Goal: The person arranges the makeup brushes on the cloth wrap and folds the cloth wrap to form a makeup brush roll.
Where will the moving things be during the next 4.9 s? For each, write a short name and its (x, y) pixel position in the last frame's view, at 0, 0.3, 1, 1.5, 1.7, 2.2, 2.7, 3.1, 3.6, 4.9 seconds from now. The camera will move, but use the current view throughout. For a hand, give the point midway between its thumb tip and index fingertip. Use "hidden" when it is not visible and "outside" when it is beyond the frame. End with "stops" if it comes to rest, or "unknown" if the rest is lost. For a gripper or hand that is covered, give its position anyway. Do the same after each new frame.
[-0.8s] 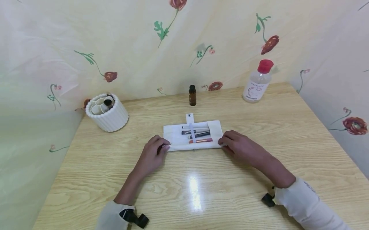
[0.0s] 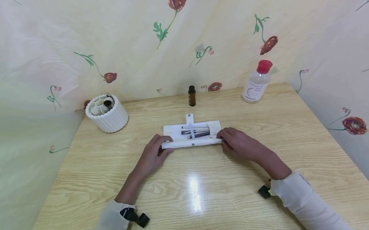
white cloth wrap with makeup brushes: (193, 135) (192, 135) (192, 133) (192, 136) (192, 138) (192, 141) (193, 144) (193, 143) (193, 141) (191, 136)
left hand: (178, 146) (178, 145) (177, 139) (175, 138) (172, 137) (178, 146) (181, 162) (180, 162) (180, 145) (180, 142)
right hand: (226, 141) (225, 138) (226, 134) (224, 139) (222, 140) (221, 152) (222, 162) (223, 158) (222, 143) (221, 137)

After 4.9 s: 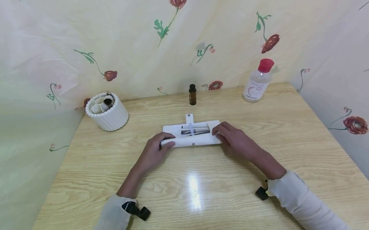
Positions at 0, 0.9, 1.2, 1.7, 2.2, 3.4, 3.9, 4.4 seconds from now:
white cloth wrap with makeup brushes: (192, 135) (191, 134) (192, 133) (192, 130) stops
left hand: (180, 141) (181, 141) (181, 139) (181, 133) (180, 128) stops
right hand: (222, 136) (221, 136) (221, 134) (220, 128) (219, 124) (197, 114) (196, 120) (197, 125)

